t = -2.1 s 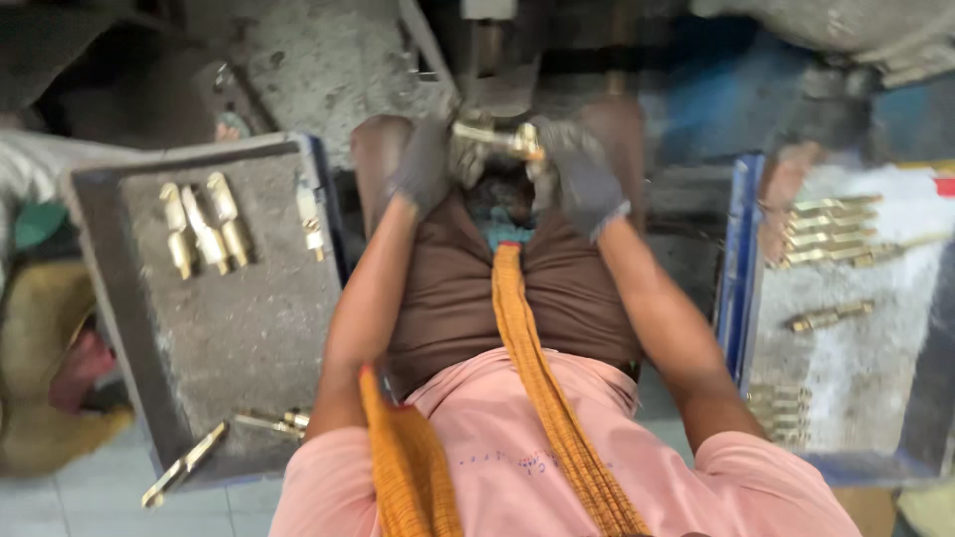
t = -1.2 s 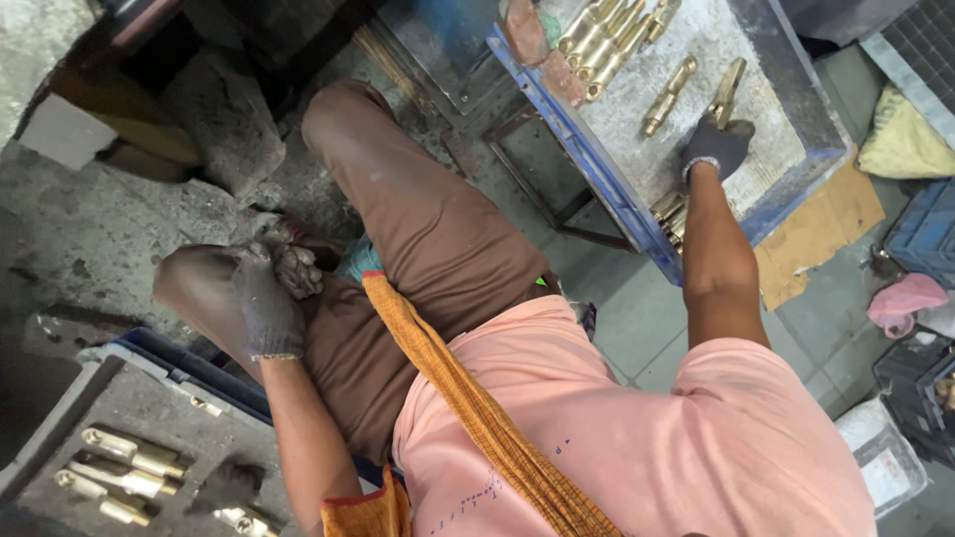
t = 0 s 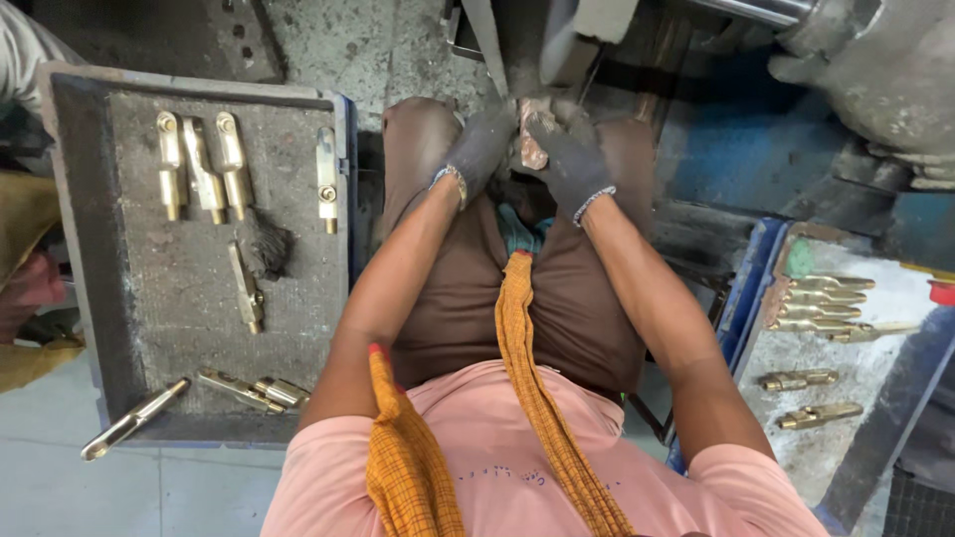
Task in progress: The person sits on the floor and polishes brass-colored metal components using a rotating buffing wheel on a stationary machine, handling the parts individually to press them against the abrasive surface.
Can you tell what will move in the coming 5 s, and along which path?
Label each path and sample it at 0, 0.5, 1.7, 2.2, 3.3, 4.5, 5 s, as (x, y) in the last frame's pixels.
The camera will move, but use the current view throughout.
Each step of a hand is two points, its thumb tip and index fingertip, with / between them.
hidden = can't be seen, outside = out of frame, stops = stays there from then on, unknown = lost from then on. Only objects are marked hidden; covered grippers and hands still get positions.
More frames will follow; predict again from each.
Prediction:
brass lug with threaded end: (233, 164) (233, 164) (233, 164) (233, 164) (233, 164) hidden (539, 180)
reddish-brown polishing compound bar: (533, 134) (547, 129) (853, 228) (809, 246) stops
dark crumpled rag: (266, 243) (266, 243) (266, 243) (204, 265) (145, 338) (178, 330) (178, 330)
left hand: (512, 109)/(522, 132) (548, 94)/(549, 98) (317, 213)/(319, 218) (259, 190)/(228, 202) (207, 293)/(187, 301) (213, 206)/(180, 203) (450, 192)/(453, 161)
right hand: (531, 138)/(534, 116) (560, 133)/(566, 96) (829, 213)/(867, 200) (772, 187)/(814, 158) (732, 162)/(775, 135) (702, 159)/(746, 139) (579, 205)/(557, 166)

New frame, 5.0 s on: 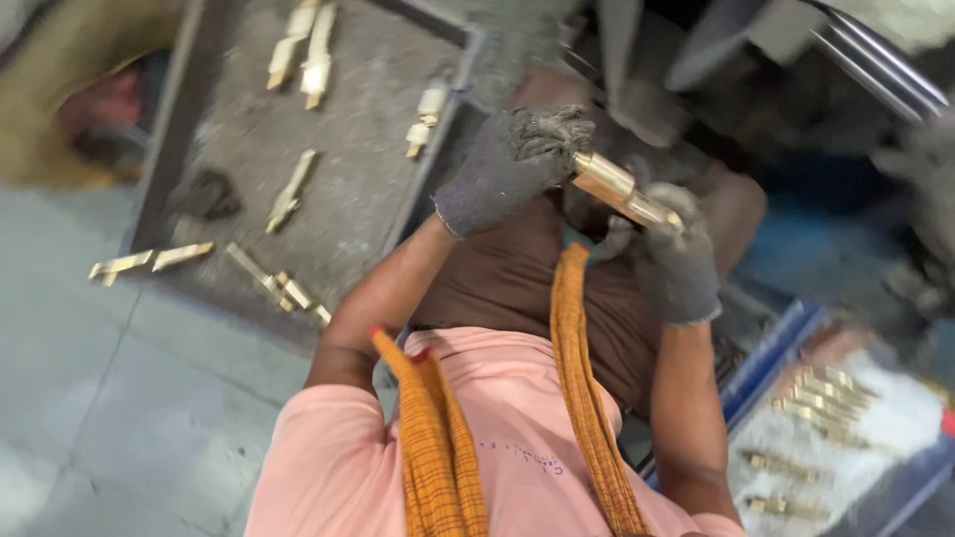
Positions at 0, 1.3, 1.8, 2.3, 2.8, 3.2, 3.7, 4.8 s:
brass lug with threaded end: (627, 194) (695, 154) (686, 148) (687, 141) (662, 154) (640, 148) (622, 139) (602, 145)
left hand: (564, 167)/(578, 140) (652, 99)/(659, 87) (645, 114)/(658, 98) (662, 86)/(659, 70) (639, 87)/(639, 86) (627, 115)/(617, 109) (608, 96)/(610, 89) (603, 105)/(599, 101)
right hand: (683, 225)/(662, 186) (702, 161)/(723, 142) (715, 171)/(716, 164) (709, 186)/(714, 181) (679, 187)/(679, 202) (650, 167)/(679, 146) (642, 161)/(663, 143) (654, 161)/(651, 165)

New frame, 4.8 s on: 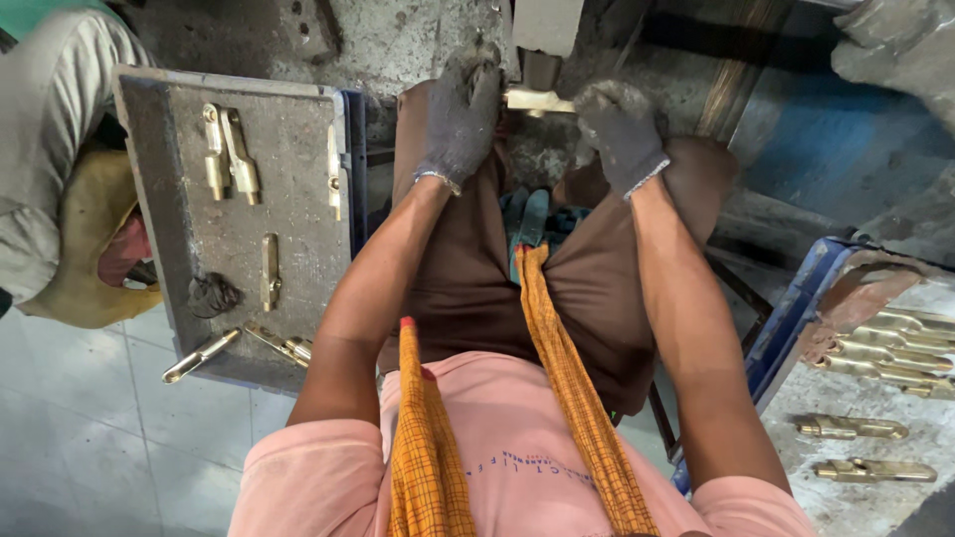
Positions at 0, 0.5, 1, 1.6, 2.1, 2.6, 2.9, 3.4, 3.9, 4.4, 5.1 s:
brass lug with threaded end: (546, 103) (551, 108) (565, 130) (577, 160) (561, 96) (568, 105) (562, 105) (560, 95) (565, 94) (591, 124) (593, 71)
left hand: (490, 78)/(491, 74) (498, 79)/(494, 67) (490, 99)/(498, 105) (504, 121)/(517, 102) (497, 67)/(497, 47) (509, 70)/(506, 51) (502, 70)/(496, 56) (504, 62)/(505, 52) (507, 60)/(501, 49) (524, 78)/(528, 76) (532, 27)/(543, 33)
right hand: (582, 105)/(581, 111) (603, 96)/(599, 100) (593, 150)/(600, 128) (591, 174)/(610, 159) (584, 111)/(589, 89) (586, 122)/(596, 96) (592, 112)/(589, 97) (606, 97)/(599, 105) (616, 86)/(606, 91) (605, 149)/(621, 119) (603, 86)/(612, 68)

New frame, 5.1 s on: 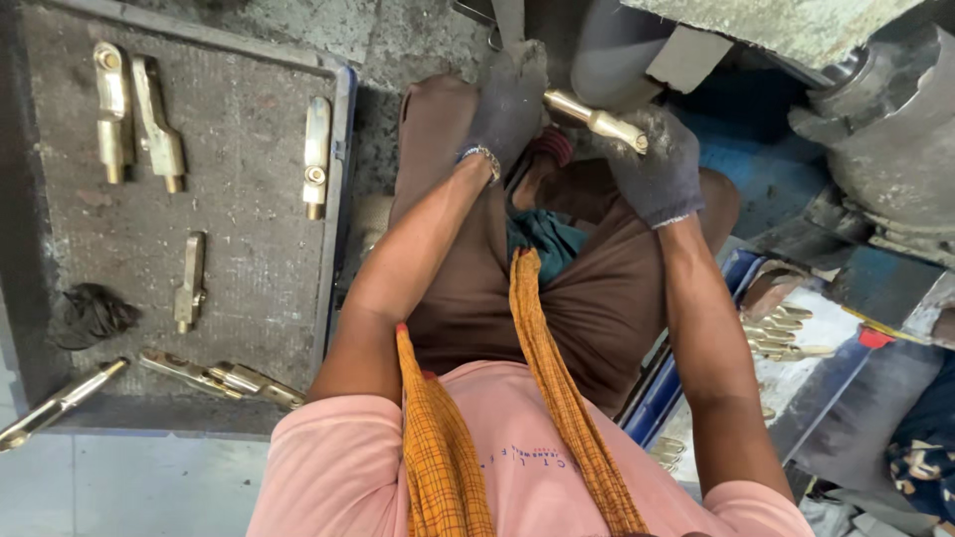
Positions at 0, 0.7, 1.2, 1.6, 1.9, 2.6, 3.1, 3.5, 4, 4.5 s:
brass lug with threaded end: (595, 121) (589, 116) (604, 116) (611, 117) (595, 109) (594, 242) (582, 119) (575, 103) (571, 95) (568, 237)
left hand: (542, 57)/(548, 64) (539, 83)/(548, 57) (547, 83)/(543, 73) (564, 64)/(558, 58) (544, 52)/(544, 43) (557, 163)/(562, 151) (546, 63)/(562, 74) (545, 48)/(565, 57) (526, 44)/(546, 56) (560, 146)/(580, 147)
right hand: (603, 138)/(617, 124) (625, 131)/(618, 131) (628, 141)/(632, 143) (657, 107)/(643, 138) (641, 105)/(627, 134) (612, 281)/(629, 252) (587, 158)/(586, 154) (572, 109)/(580, 112) (570, 93)/(574, 100) (544, 285)/(556, 270)

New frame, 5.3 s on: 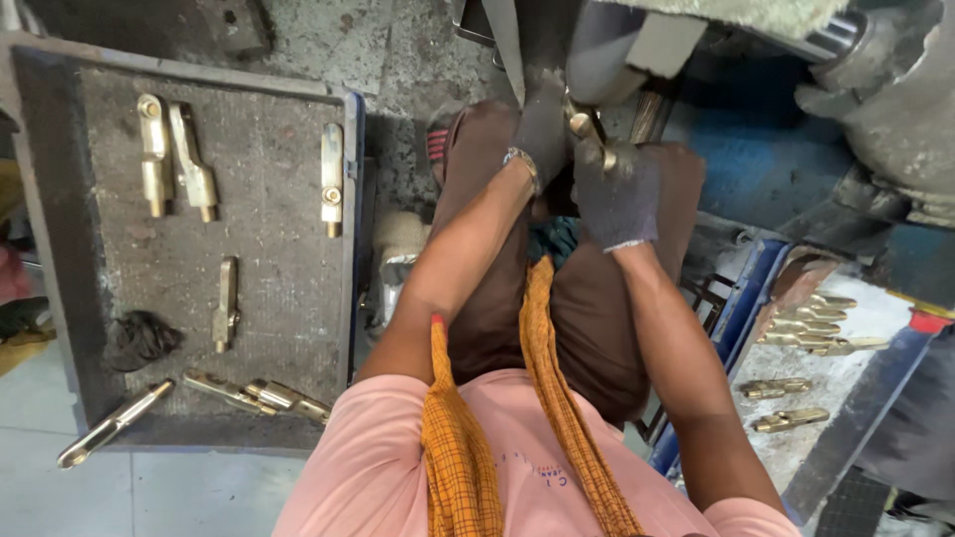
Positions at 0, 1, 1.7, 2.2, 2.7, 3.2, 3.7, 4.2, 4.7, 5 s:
brass lug with threaded end: (589, 134) (586, 119) (570, 259) (578, 268) (580, 132) (563, 120) (566, 218) (571, 193) (566, 132) (569, 130)
left hand: (548, 76)/(568, 96) (545, 86)/(576, 92) (541, 180)/(554, 205) (551, 189)/(562, 184) (544, 138)/(550, 161) (532, 109)/(552, 140) (535, 152)/(543, 144) (546, 130)/(565, 146) (546, 84)/(567, 112) (556, 84)/(573, 109)
right hand: (579, 159)/(585, 153) (570, 113)/(574, 106) (558, 308)/(568, 292) (576, 320)/(594, 291) (638, 77)/(645, 66) (600, 77)/(624, 54) (587, 250)/(585, 253) (595, 255)/(560, 216) (547, 169)/(544, 148) (577, 135)/(553, 127)

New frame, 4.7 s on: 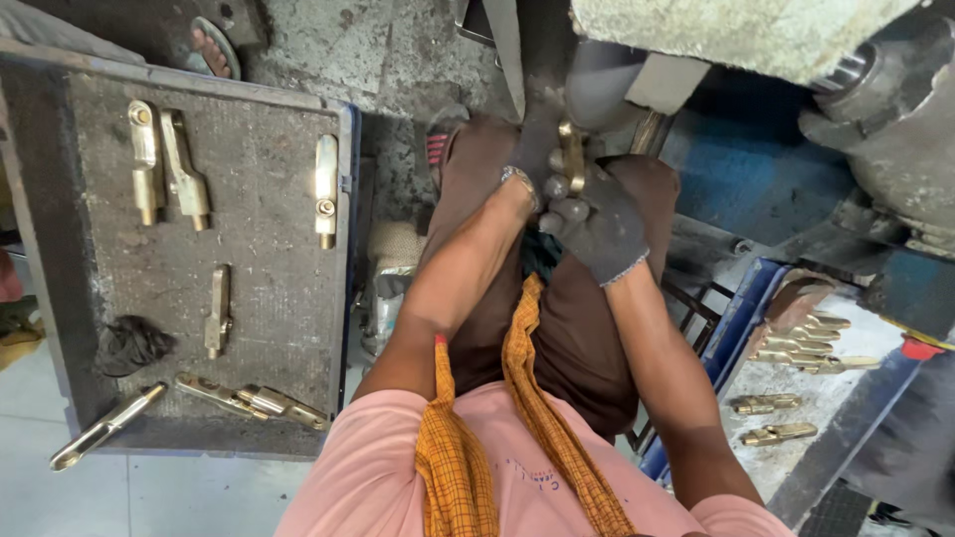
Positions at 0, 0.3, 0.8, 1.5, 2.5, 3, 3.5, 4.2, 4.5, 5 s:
brass lug with threaded end: (571, 155) (575, 152) (577, 137) (572, 183) (579, 155) (579, 138) (569, 142) (564, 292) (563, 291) (564, 284)
left hand: (552, 101)/(571, 131) (561, 100)/(577, 126) (556, 95)/(578, 120) (556, 124)/(576, 146) (556, 94)/(573, 126) (560, 91)/(583, 106) (544, 110)/(563, 124) (577, 231)/(597, 221) (569, 227)/(592, 216) (561, 219)/(584, 208)
right hand: (553, 197)/(551, 174) (584, 164)/(560, 153) (582, 155)/(557, 138) (563, 235)/(557, 215) (600, 184)/(565, 162) (594, 153)/(566, 133) (560, 163)/(562, 163) (539, 341)/(527, 319) (546, 343)/(534, 323) (556, 336)/(537, 319)

